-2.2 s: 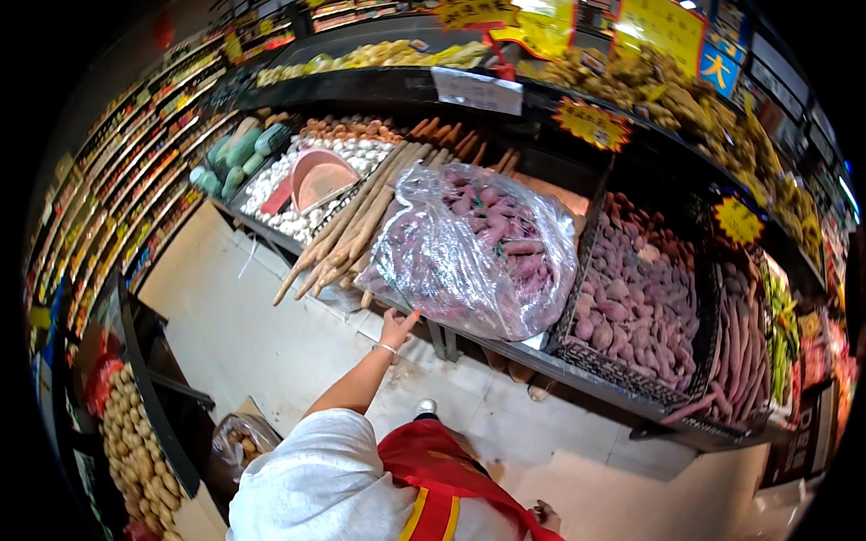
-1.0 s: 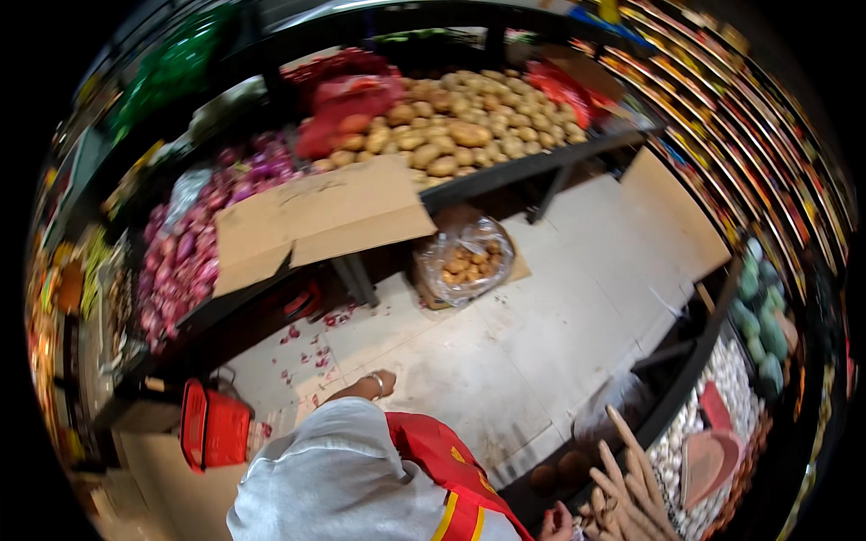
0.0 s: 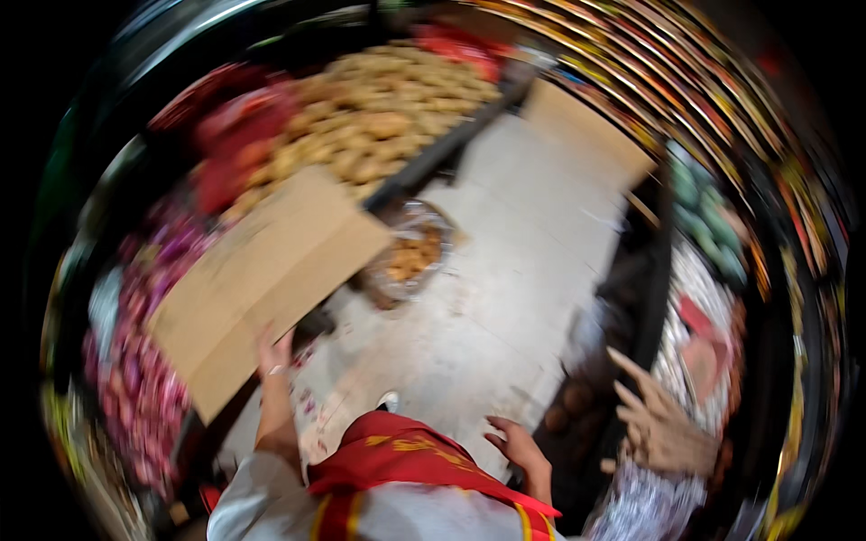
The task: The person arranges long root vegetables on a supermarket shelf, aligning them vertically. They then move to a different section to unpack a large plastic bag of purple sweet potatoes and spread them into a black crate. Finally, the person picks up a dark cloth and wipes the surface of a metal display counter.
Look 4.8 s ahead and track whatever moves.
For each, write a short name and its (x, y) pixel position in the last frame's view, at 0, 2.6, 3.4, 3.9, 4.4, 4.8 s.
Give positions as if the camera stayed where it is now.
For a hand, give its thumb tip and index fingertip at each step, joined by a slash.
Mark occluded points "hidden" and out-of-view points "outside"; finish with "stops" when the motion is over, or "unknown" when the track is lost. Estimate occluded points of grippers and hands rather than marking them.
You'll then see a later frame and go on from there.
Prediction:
right hand: (488, 435)/(491, 419) (560, 298)/(558, 291) (576, 160)/(574, 155) (528, 97)/(522, 92) (463, 64)/(458, 54) (454, 100)/(445, 86)

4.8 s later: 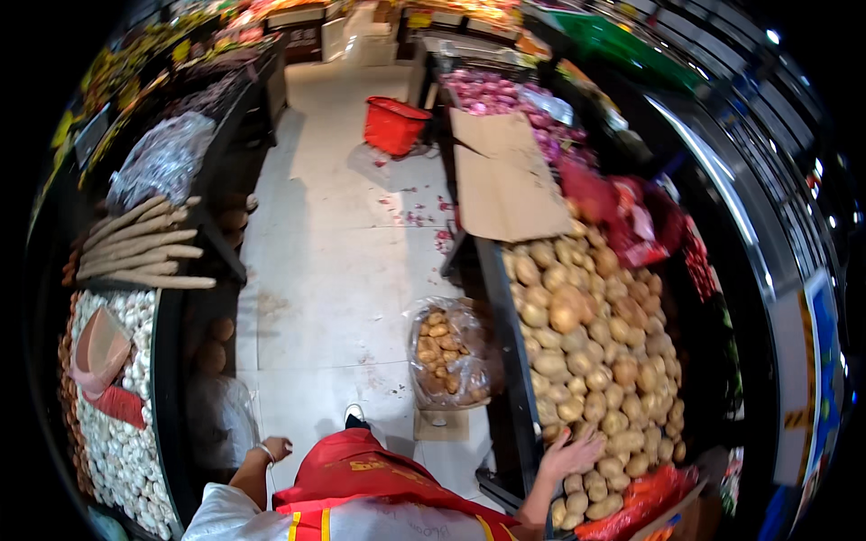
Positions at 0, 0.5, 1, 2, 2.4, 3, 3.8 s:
clear plastic bag of purple sweet potatoes: (162, 160) (162, 160) (162, 160) (166, 139) stops
left hand: (293, 450)/(291, 443) (286, 388)/(285, 384) (246, 220)/(242, 215) (170, 160)/(167, 158) (170, 162)/(167, 163) (172, 164)/(170, 165) (161, 169)/(159, 172)
right hand: (574, 432)/(599, 430) (481, 345)/(499, 327) (393, 214)/(396, 207) (327, 166)/(328, 167) (272, 133)/(270, 134) (221, 127)/(211, 120) (231, 123)/(225, 118)

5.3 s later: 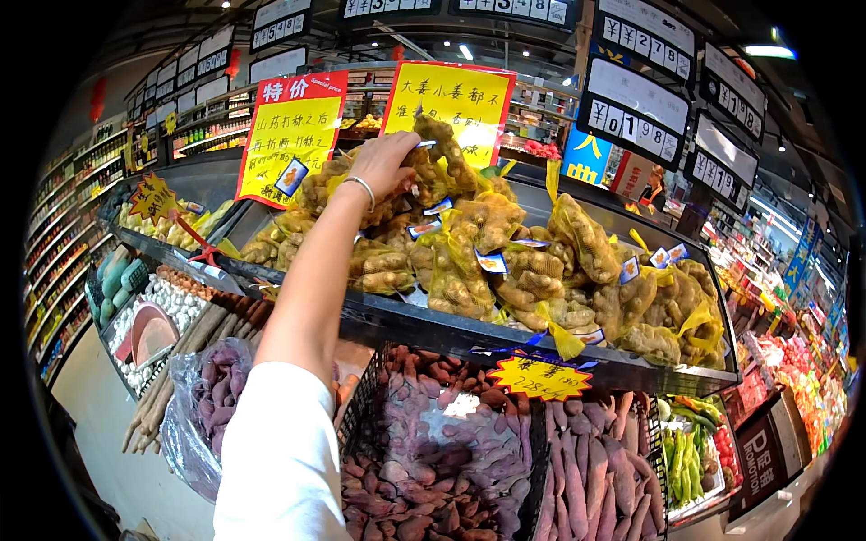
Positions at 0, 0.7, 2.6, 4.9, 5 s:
yellow mesh bag of ginger: (441, 160) (517, 252) hidden hidden hidden
left hand: (410, 169)/(416, 143) (500, 260)/(538, 244) (710, 468)/(713, 463) unknown

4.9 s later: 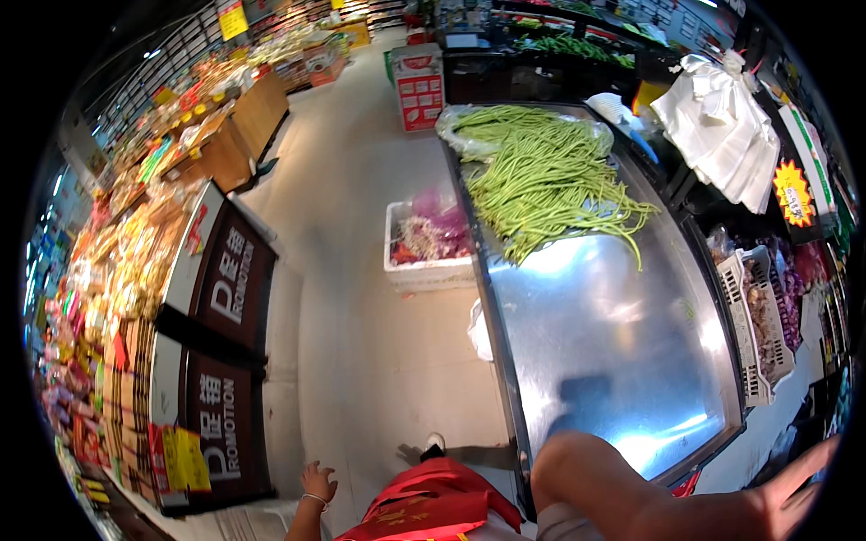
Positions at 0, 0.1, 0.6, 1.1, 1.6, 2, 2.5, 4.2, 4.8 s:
dark gray cloth: hidden hidden hidden (611, 156) (601, 183) (669, 167) (569, 392) outside outside
left hand: (335, 483)/(331, 470) (332, 462)/(328, 449) (473, 214)/(479, 208) (606, 168)/(613, 168) (604, 172)/(603, 170) (653, 171)/(652, 174) (547, 347)/(563, 349) outside outside

